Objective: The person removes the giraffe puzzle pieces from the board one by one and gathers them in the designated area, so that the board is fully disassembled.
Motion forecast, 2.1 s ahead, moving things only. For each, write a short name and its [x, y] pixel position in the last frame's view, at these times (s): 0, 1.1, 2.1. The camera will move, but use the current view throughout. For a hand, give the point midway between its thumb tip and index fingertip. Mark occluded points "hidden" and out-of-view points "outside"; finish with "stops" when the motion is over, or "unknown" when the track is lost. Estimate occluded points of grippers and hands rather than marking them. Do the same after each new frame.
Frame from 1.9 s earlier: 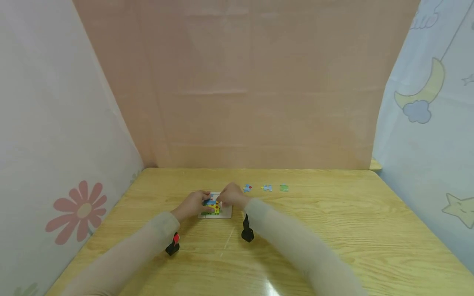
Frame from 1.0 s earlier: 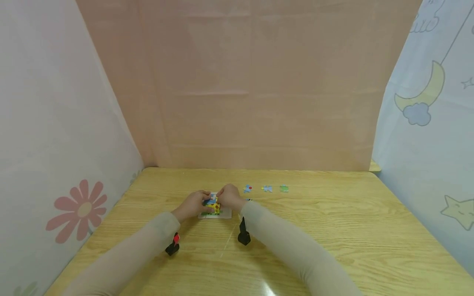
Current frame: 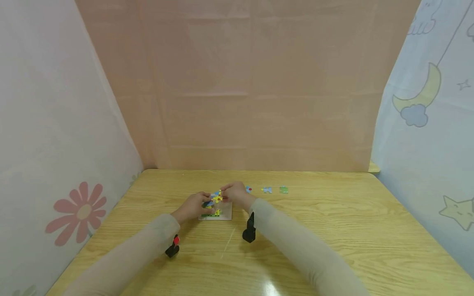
blue puzzle piece with yellow giraffe head: [216, 194] [246, 203] [248, 203]
yellow and blue giraffe body puzzle piece: [217, 199] [252, 199] [270, 203]
right hand: [223, 193] [258, 195] [276, 201]

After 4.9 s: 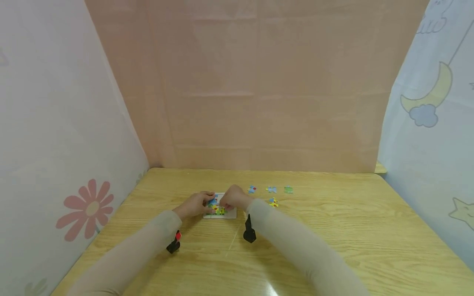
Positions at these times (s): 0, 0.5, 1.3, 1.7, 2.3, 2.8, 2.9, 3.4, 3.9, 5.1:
green puzzle piece with yellow giraffe legs: [220, 211] [220, 211] [220, 212] [220, 211] [220, 211] [220, 211] [220, 210] [223, 206] [235, 199] [278, 195]
right hand: [223, 207] [222, 210] [223, 210] [222, 210] [222, 211] [222, 211] [222, 211] [227, 207] [240, 200] [283, 193]

